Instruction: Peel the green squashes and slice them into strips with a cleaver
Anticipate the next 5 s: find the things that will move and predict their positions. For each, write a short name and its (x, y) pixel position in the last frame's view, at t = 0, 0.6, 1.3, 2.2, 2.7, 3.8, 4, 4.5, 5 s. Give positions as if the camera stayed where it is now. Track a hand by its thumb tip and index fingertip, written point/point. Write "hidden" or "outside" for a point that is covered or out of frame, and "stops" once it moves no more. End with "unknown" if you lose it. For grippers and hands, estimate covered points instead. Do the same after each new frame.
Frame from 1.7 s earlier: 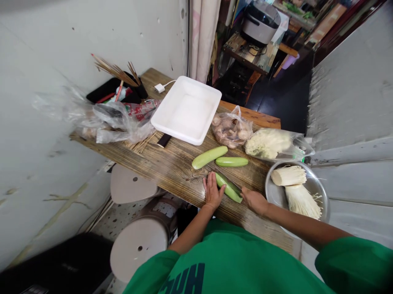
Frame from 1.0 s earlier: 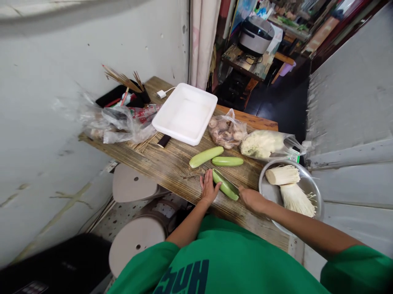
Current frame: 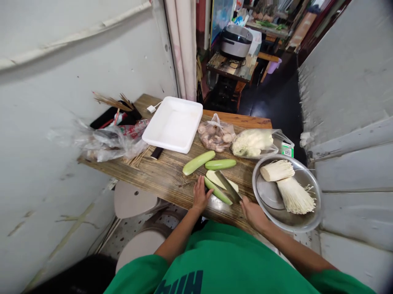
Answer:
steel cleaver: (228, 187) (257, 204) (255, 204) (215, 190) (211, 189) (210, 190) stops
green squash: (220, 187) (224, 187) (235, 180) stops
green squash: (220, 164) (220, 164) (224, 163) (206, 194) (204, 194) stops
left hand: (211, 188)/(204, 176) (219, 198)/(234, 181) (227, 168)/(225, 157) (200, 192)/(193, 180) (200, 192)/(193, 180) (197, 193)/(193, 182) stops
right hand: (241, 204)/(241, 205) (261, 227)/(259, 228) (260, 227)/(257, 229) (226, 205)/(226, 207) (221, 206)/(221, 209) (221, 207)/(220, 208) stops

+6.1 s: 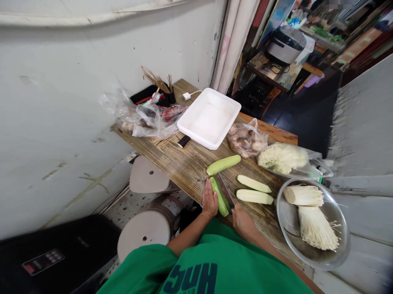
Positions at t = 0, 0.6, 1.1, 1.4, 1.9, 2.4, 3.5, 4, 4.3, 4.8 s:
steel cleaver: (225, 192) (220, 189) (221, 196) (232, 198) (252, 200) (250, 213) (236, 192) (226, 185) (224, 185) (223, 183)
green squash: (220, 197) (217, 197) (218, 197) (219, 194) (225, 191) (230, 191) (238, 178) stops
long pale green squash: (223, 164) (223, 164) (223, 164) (223, 164) (223, 164) (223, 164) (218, 189) stops
left hand: (214, 192)/(209, 180) (213, 192)/(208, 180) (213, 192)/(207, 180) (212, 192)/(205, 180) (222, 190)/(207, 177) (219, 201)/(225, 181) (220, 188)/(206, 177) (215, 186)/(205, 178) stops
right hand: (233, 210)/(231, 212) (230, 210)/(227, 208) (231, 219)/(230, 216) unknown

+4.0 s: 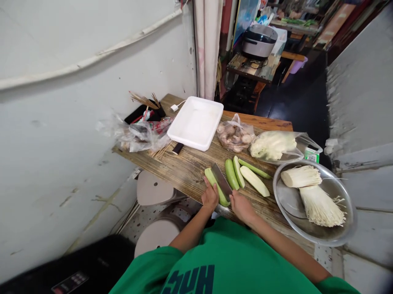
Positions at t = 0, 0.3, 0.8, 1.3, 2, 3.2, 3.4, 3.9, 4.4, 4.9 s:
steel cleaver: (222, 180) (220, 180) (218, 179) (216, 176) (215, 181) (224, 190) (228, 192) (250, 198) (250, 194) (249, 168)
long pale green squash: (216, 186) (216, 187) (216, 187) (216, 186) (216, 186) (217, 185) (216, 185) (218, 184) (216, 179) (213, 170)
left hand: (214, 184)/(203, 178) (214, 184)/(204, 179) (215, 184)/(205, 179) (216, 185)/(206, 179) (215, 185)/(205, 181) (213, 186)/(203, 183) (211, 186)/(202, 181) (218, 177)/(198, 175) (216, 171)/(212, 172) (216, 170)/(209, 163)
right hand: (231, 196)/(231, 198) (229, 195)/(229, 197) (228, 194)/(227, 195) (226, 189)/(226, 190) (224, 193)/(224, 191) (240, 206)/(240, 204) (241, 205)/(241, 205) (259, 217)/(255, 216) (256, 213)/(252, 215) (252, 187)/(254, 181)

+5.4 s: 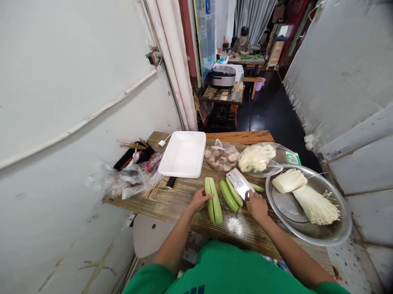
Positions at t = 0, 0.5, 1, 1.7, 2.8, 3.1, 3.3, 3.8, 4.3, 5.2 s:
steel cleaver: (239, 183) (239, 187) (239, 187) (239, 187) (232, 196) (226, 202) (221, 203) (209, 199) (207, 201) (201, 196)
long pale green squash: (213, 200) (221, 201) (218, 202) (213, 203) (199, 201) (199, 198) stops
left hand: (214, 195)/(212, 190) (221, 193)/(220, 192) (216, 193)/(216, 195) (213, 194)/(210, 197) (204, 180)/(204, 176) (202, 189)/(201, 182) (194, 198)/(191, 194) (195, 204)/(194, 198) (194, 203)/(192, 197) (195, 202)/(185, 191)
right hand: (249, 201)/(249, 193) (225, 203)/(228, 195) (217, 203)/(215, 198) (236, 206)/(237, 197) (251, 214)/(248, 207) (247, 221)/(243, 214) (241, 220)/(238, 213) (234, 206)/(230, 202) (230, 207)/(228, 204) (222, 200)/(223, 198)

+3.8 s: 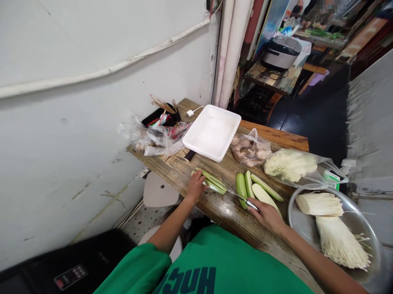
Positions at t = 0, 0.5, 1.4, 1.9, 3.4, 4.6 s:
steel cleaver: (226, 189) (222, 189) (218, 183) (244, 194) hidden (266, 186)
long pale green squash: (209, 181) (210, 181) (211, 180) (211, 180) (221, 175) (216, 180)
left hand: (206, 185)/(207, 179) (205, 184)/(205, 178) (207, 183)/(201, 169) (207, 186)/(205, 176) (217, 185)/(224, 177) (210, 189)/(221, 181)
right hand: (249, 207)/(245, 200) (244, 205)/(241, 199) (238, 195)/(239, 193) (272, 207)/(270, 204) unknown

